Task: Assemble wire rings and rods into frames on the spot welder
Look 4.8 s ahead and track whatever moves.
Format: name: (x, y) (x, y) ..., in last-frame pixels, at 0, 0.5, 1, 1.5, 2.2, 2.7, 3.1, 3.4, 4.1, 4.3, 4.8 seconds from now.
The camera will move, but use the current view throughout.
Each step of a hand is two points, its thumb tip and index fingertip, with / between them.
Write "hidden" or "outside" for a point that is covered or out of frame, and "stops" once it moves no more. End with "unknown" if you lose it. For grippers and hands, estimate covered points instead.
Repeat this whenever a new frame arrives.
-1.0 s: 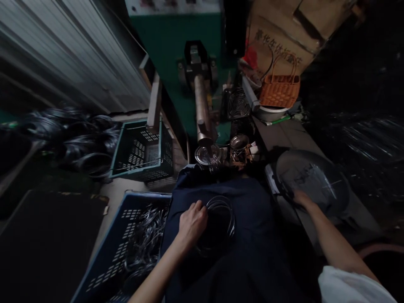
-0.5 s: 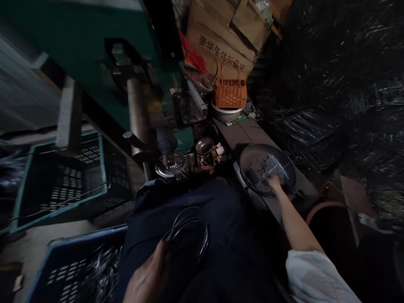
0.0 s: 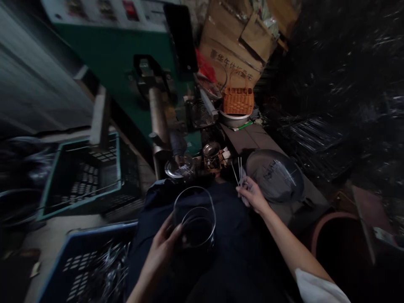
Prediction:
wire ring: (194, 217) (199, 205) (201, 200) (201, 196) (198, 187) (190, 169) (182, 153) (181, 152) (182, 192) (181, 202) (179, 212)
bunch of thin metal rods: (241, 178) (216, 244) (216, 246) (216, 242) (215, 228) (218, 209) (209, 185) (208, 183) (208, 198) (211, 187) (218, 234)
left hand: (183, 225)/(179, 210) (186, 217)/(183, 202) (185, 214)/(184, 199) (186, 209)/(185, 195) (184, 199)/(182, 186) (180, 182)/(177, 172) (172, 160)/(169, 153) (171, 158)/(168, 152) (170, 188)/(174, 190) (169, 197)/(172, 199) (169, 206)/(169, 211)
right hand: (237, 186)/(241, 185) (202, 235)/(187, 221) (202, 231)/(187, 221) (203, 224)/(190, 216) (202, 213)/(188, 206) (196, 197)/(191, 189) (189, 170)/(190, 169) (186, 169)/(189, 170) (202, 203)/(200, 194) (208, 209)/(216, 202) (202, 227)/(187, 219)

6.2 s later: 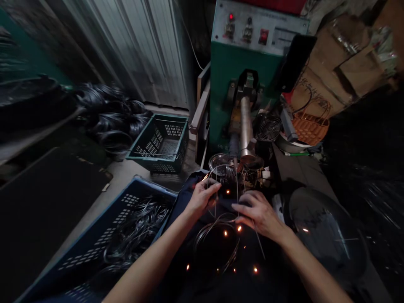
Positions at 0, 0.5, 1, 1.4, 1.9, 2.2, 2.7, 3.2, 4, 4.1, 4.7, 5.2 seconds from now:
wire ring: (226, 193) (227, 159) (225, 155) (214, 176) hidden hidden hidden hidden hidden hidden hidden hidden
wire ring: hidden hidden hidden hidden hidden (219, 244) (238, 214) (245, 207) (249, 202) (250, 200) (249, 196) (242, 165)
bunch of thin metal rods: (258, 236) (266, 159) (269, 163) (284, 209) (271, 208) (254, 219) (229, 216) (234, 208) (238, 203) (238, 201) (238, 197) hidden
left hand: (222, 185)/(217, 188) (223, 153)/(219, 156) (220, 150)/(216, 154) (212, 170)/(205, 169) (213, 225)/(215, 226) (199, 240)/(209, 230) (226, 215)/(224, 200) (231, 208)/(230, 194) (236, 202)/(233, 188) (235, 202)/(232, 188) (237, 197)/(234, 184) (232, 167)/(230, 160)
right hand: (239, 221)/(233, 208) (238, 161)/(241, 165) (244, 159)/(244, 163) (269, 210)/(268, 206) (266, 217)/(260, 215) (254, 233)/(254, 225) (227, 249)/(223, 221) (235, 239)/(228, 216) (241, 234)/(232, 212) (241, 232)/(232, 211) (242, 225)/(233, 206) (241, 191)/(240, 183)

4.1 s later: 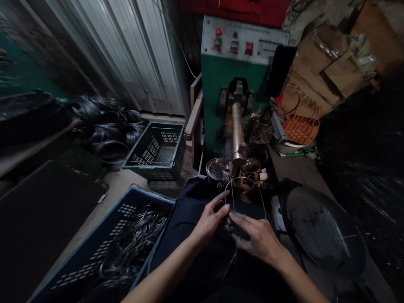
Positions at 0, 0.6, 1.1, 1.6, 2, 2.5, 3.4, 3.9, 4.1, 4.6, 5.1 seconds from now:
wire ring: (245, 203) (245, 199) (237, 168) (236, 159) (235, 166) (220, 198) (225, 205) (227, 214) (229, 214) (220, 215) (222, 211)
bunch of thin metal rods: hidden hidden hidden hidden hidden (319, 219) (308, 230) (310, 219) (300, 240) (253, 262) (257, 256)
left hand: (230, 205)/(228, 191) (232, 200)/(229, 187) (227, 171)/(225, 164) (228, 158)/(225, 153) (227, 163)/(225, 160) (220, 191)/(213, 193) (227, 201)/(217, 200) (228, 204)/(219, 207) (225, 203)/(218, 208) (215, 202)/(211, 208) (216, 197)/(212, 204)
right hand: (238, 236)/(228, 215) (238, 228)/(229, 209) (236, 194)/(235, 186) (240, 179)/(238, 175) (238, 189)/(236, 185) (299, 220)/(301, 220) (302, 229)/(304, 228) (298, 223)/(297, 222) (275, 236)/(268, 224) (234, 243)/(229, 227) (237, 239)/(232, 223)

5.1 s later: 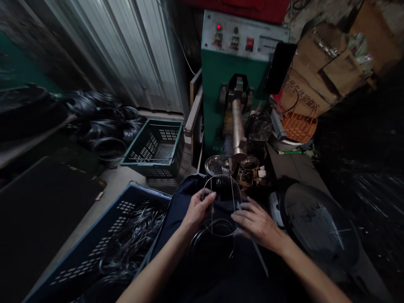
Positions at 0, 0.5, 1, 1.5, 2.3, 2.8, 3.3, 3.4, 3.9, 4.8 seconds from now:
wire ring: (222, 205) (223, 199) (223, 197) (220, 162) (203, 167) hidden hidden hidden hidden hidden
wire ring: hidden hidden hidden hidden hidden hidden (217, 245) (216, 245) (225, 206) (241, 206)
bunch of thin metal rods: (256, 248) (258, 239) (258, 235) (264, 181) (281, 197) (278, 198) (267, 201) (263, 202) (235, 253) (240, 242)
left hand: (216, 193)/(212, 199) (217, 187)/(213, 192) (218, 185)/(213, 191) (216, 154)/(210, 158) (200, 158)/(196, 163) (212, 202)/(207, 198) (202, 233)/(203, 234) (196, 236)/(198, 238) (214, 203)/(211, 200) (227, 210)/(224, 206)
right hand: (237, 233)/(232, 217) (238, 224)/(233, 211) (238, 221)/(233, 210) (241, 169)/(238, 168) (264, 200)/(262, 196) (266, 207)/(262, 204) (263, 209)/(264, 206) (261, 211)/(263, 211) (221, 252)/(220, 221) (234, 237)/(227, 213)

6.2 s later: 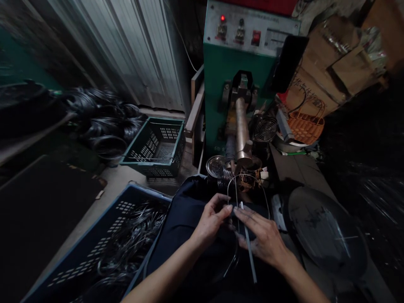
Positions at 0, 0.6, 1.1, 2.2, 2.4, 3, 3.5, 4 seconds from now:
wire ring: (248, 202) (243, 173) (239, 160) (221, 223) (221, 222) (223, 213) (225, 205) (225, 181)
bunch of thin metal rods: (248, 242) (255, 221) (254, 199) (263, 241) (259, 267) (261, 258) (264, 248) (261, 201)
left hand: (233, 205)/(230, 201) (232, 176)/(227, 173) (230, 161)/(224, 159) (218, 208)/(211, 214) (219, 207)/(212, 213) (220, 196)/(215, 204) (222, 190)/(218, 197) (222, 173)/(215, 177)
right hand: (243, 232)/(233, 211) (239, 197)/(239, 194) (242, 180)/(241, 179) (259, 236)/(261, 236) (242, 260)/(234, 232) (238, 243)/(231, 222) (241, 234)/(234, 214) (242, 194)/(243, 181)

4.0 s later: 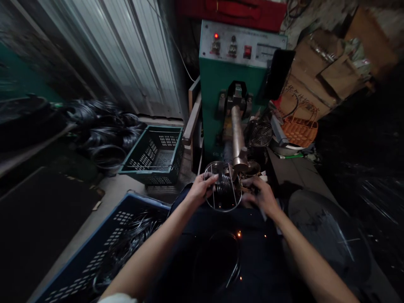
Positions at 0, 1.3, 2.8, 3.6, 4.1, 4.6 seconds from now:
wire ring: (223, 186) (220, 165) hidden hidden hidden hidden
wire ring: hidden hidden (220, 255) (239, 227) (245, 222) (247, 214)
bunch of thin metal rods: (259, 205) (260, 165) (259, 221) (242, 268) (245, 263) (248, 256)
left hand: (220, 178)/(214, 182) (219, 155)/(212, 160) (204, 247)/(208, 248) (227, 231)/(225, 226) (232, 230)/(229, 220) (234, 221)/(230, 211)
right hand: (240, 199)/(241, 185) (236, 164)/(239, 170) (261, 228)/(262, 225) (232, 266)/(226, 239) (238, 255)/(229, 231) (243, 245)/(231, 224)

